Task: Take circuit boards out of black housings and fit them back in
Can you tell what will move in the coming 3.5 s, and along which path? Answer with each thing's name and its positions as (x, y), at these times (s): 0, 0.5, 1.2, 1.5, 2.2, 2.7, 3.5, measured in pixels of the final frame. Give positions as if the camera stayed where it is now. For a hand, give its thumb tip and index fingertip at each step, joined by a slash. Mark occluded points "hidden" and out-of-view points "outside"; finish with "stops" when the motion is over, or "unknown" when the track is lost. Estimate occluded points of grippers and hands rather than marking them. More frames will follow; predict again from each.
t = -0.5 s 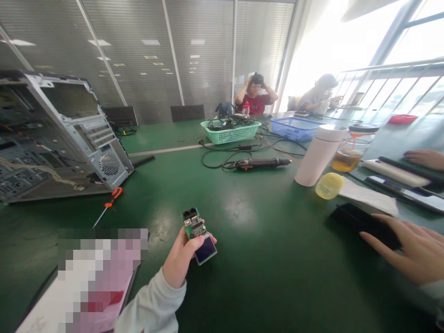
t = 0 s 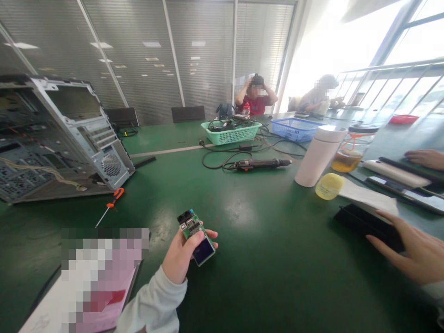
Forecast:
green circuit board with small display: (196, 237) (198, 238) (205, 242) (210, 246) (211, 247) (214, 233) (215, 239)
left hand: (206, 228)/(201, 225) (208, 230)/(202, 227) (218, 250)/(210, 234) (222, 257)/(216, 237) (222, 257)/(219, 235) (219, 242)/(216, 237) (213, 246)/(210, 231)
right hand: (366, 234)/(374, 214) (352, 217)/(366, 192) (214, 231)/(209, 215) (212, 243)/(208, 232) (217, 238)/(213, 229) (233, 217)/(223, 208) (217, 253)/(211, 228)

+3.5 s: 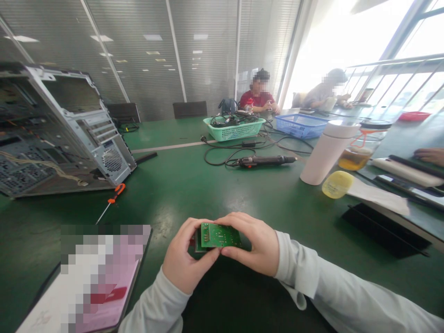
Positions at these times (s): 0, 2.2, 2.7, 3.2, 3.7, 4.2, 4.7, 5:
green circuit board with small display: (219, 237) (385, 215) (397, 224) (319, 228) (228, 232) (219, 220) (220, 250) (221, 244)
black housing with cutouts: (386, 229) (386, 229) (397, 236) (309, 238) (225, 239) (221, 225) (222, 251) (224, 244)
left hand: (216, 244)/(214, 229) (205, 227)/(214, 224) (205, 227)/(215, 225) (206, 227)/(215, 226) (220, 244)/(212, 219) (212, 233)/(203, 208) (196, 224)/(206, 241) (195, 222)/(202, 245)
right hand: (221, 252)/(214, 226) (373, 218)/(377, 215) (386, 230)/(392, 223) unknown

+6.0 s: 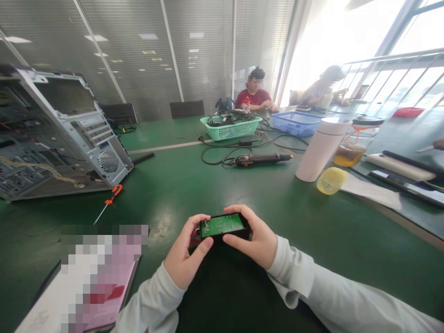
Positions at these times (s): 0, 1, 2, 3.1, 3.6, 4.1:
green circuit board with small display: (222, 225) (223, 230) (215, 236) (189, 218) stops
black housing with cutouts: (224, 228) (225, 237) (225, 242) (233, 230) (238, 235) (238, 234)
left hand: (211, 235)/(209, 220) (206, 230)/(209, 226) (213, 240)/(211, 233) (180, 215)/(189, 222) stops
right hand: (225, 236)/(226, 212) (222, 240)/(224, 221) (221, 240)/(222, 216) (232, 208)/(232, 229) (231, 214)/(218, 246) (233, 211)/(217, 241)

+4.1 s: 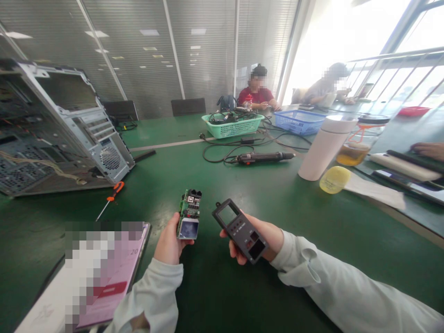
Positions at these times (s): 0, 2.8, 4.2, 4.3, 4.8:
green circuit board with small display: (190, 215) (209, 238) (224, 233) stops
black housing with cutouts: (240, 231) (382, 224) stops
left hand: (180, 213)/(188, 219) (201, 221)/(207, 235) (208, 221)/(215, 230) (206, 221)/(216, 228) (208, 220)/(216, 225)
right hand: (235, 209)/(219, 238) (218, 221)/(213, 213) (220, 243)/(221, 219) (220, 247)/(222, 218) (218, 252)/(222, 223)

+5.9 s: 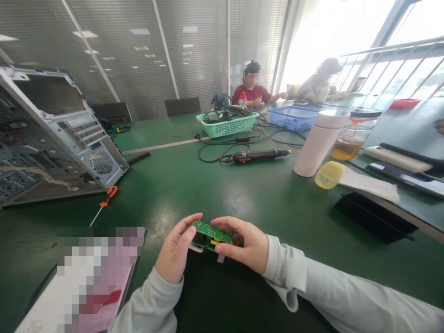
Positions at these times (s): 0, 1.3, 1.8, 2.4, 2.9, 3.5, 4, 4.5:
green circuit board with small display: (211, 237) (382, 201) (375, 204) (366, 209) (225, 232) (209, 227) (212, 237) (216, 248)
black housing with cutouts: (376, 217) (376, 217) (376, 217) (362, 217) (220, 240) (206, 233) (211, 235) (214, 250)
left hand: (194, 224)/(201, 217) (201, 231)/(208, 221) (204, 234)/(211, 228) (205, 233)/(211, 229) (199, 225)/(206, 221) (194, 223)/(201, 224) (192, 225)/(201, 212) (183, 224)/(196, 253)
right hand: (213, 249)/(211, 225) (376, 203)/(393, 202) unknown

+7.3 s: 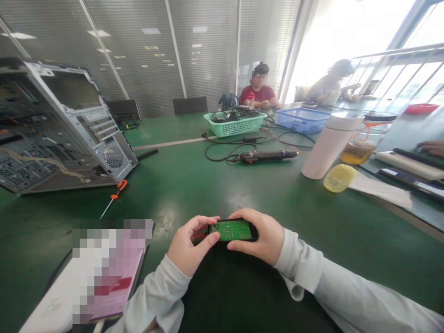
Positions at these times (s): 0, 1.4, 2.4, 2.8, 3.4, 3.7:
green circuit board with small display: (230, 230) (227, 234) (201, 216) (198, 215) (194, 214) (194, 214)
black housing with cutouts: (232, 234) (230, 262) (230, 262) (223, 261) (233, 246) (249, 228)
left hand: (219, 232)/(216, 226) (219, 233)/(219, 225) (190, 209)/(200, 218) unknown
right hand: (227, 246)/(230, 223) (228, 239)/(235, 236) (225, 259)/(222, 239) (226, 284)/(221, 244) (230, 234)/(230, 233) (250, 211)/(247, 224)

